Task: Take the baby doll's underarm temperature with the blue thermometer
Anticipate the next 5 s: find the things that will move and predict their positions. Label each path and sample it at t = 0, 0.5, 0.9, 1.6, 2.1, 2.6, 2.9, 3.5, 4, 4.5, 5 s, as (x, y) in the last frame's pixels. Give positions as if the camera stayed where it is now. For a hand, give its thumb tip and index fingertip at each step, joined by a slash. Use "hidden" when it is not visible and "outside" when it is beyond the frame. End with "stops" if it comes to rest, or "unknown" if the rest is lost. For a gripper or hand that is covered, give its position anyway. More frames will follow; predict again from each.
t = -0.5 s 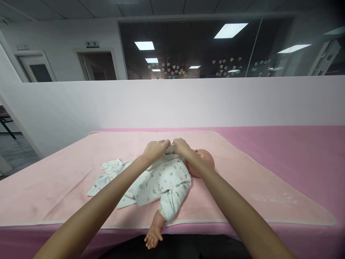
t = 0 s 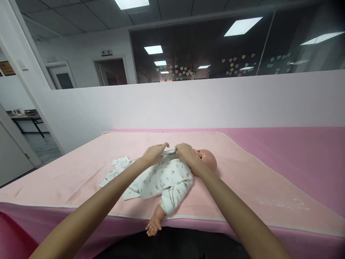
left hand: (164, 154)/(168, 149) (163, 154)/(166, 153) (167, 151)/(164, 154) (169, 152)/(165, 158) (170, 152)/(165, 157) (167, 150)/(164, 154) (159, 152)/(160, 148) (161, 156)/(162, 154) (160, 150)/(161, 150) (179, 154)/(178, 157) (170, 146)/(175, 155)
right hand: (176, 152)/(176, 152) (197, 153)/(194, 153) (209, 149)/(205, 150) (209, 147)/(207, 149) (208, 147)/(204, 149) (209, 147)/(204, 150) (209, 147)/(204, 151) (207, 147)/(203, 152) (207, 147)/(203, 150) (208, 147)/(205, 150) (178, 154)/(174, 156)

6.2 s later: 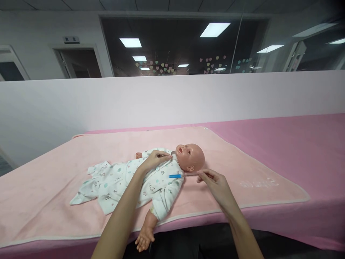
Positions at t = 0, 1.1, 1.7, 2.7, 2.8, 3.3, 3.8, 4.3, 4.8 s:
blue-tipped thermometer: (185, 176) (199, 183) stops
left hand: (171, 158)/(172, 158) (165, 151)/(165, 151) (168, 158)/(170, 154) (166, 157)/(167, 154) (166, 157)/(167, 154) (168, 157)/(169, 155) (168, 158)/(169, 155) (167, 155)/(170, 155) (168, 159)/(171, 154)
right hand: (199, 173)/(197, 176) (172, 161)/(166, 157) (169, 160)/(166, 156) (171, 161)/(169, 155) (171, 161)/(169, 156) (172, 161)/(168, 159) (170, 162)/(166, 160) (172, 161)/(168, 158) (173, 159)/(169, 157)

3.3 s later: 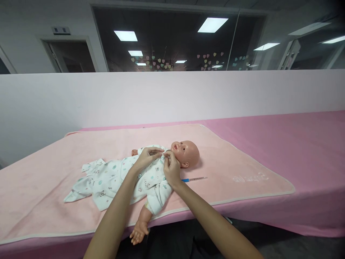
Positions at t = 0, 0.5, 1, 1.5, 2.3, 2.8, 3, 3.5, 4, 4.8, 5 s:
left hand: (164, 154)/(165, 152) (163, 155)/(164, 152) (162, 152)/(166, 152) (164, 156)/(167, 151) (162, 154)/(166, 152) (163, 156)/(166, 151) (163, 156)/(166, 151) (163, 157)/(166, 150) (163, 156)/(164, 146) (164, 156)/(166, 150) (159, 163)/(163, 150)

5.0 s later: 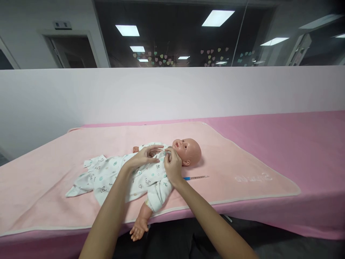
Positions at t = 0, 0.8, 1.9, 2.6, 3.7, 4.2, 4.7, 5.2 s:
left hand: (160, 160)/(164, 147) (147, 159)/(151, 150) (134, 170)/(133, 167) (151, 163)/(152, 161) (147, 163)/(149, 164) (147, 164)/(149, 165) (148, 167)/(151, 162) (151, 165)/(152, 162)
right hand: (169, 154)/(164, 151) (158, 160)/(156, 160) (155, 160)/(151, 162) stops

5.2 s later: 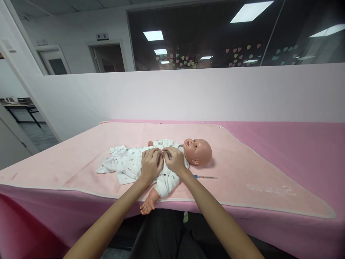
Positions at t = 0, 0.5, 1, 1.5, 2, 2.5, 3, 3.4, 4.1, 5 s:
left hand: (162, 157)/(163, 155) (161, 158)/(163, 154) (153, 158)/(154, 157) (151, 163)/(152, 160) (152, 161)/(151, 160) (151, 161)/(151, 157) (152, 162)/(152, 157) (152, 165)/(152, 157) (153, 165)/(154, 157) (148, 165)/(148, 157)
right hand: (167, 153)/(161, 153) (167, 153)/(162, 152) (167, 153)/(162, 153) (154, 159)/(152, 159) (154, 157)/(154, 157) (155, 156)/(155, 156) (155, 158)/(153, 157) stops

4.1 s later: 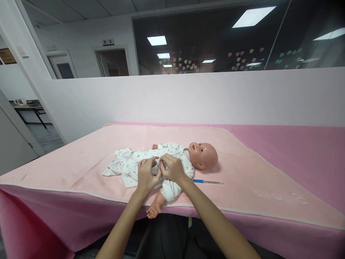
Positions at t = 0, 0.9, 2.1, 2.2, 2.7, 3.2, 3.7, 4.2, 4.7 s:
blue-tipped thermometer: (208, 182) (208, 182) (208, 182) (208, 182) (209, 183) (220, 180) (200, 171) (195, 167) (196, 165)
left hand: (159, 168)/(160, 160) (154, 168)/(154, 160) (153, 165)/(154, 163) (151, 163)/(152, 162) (152, 164)/(154, 167) stops
right hand: (163, 163)/(161, 164) (162, 162)/(159, 162) (173, 159)/(168, 157) (187, 163)/(182, 159) (222, 182)/(219, 185) (217, 161)/(230, 174) (210, 160)/(221, 175) (205, 154)/(218, 168) (206, 151)/(220, 166)

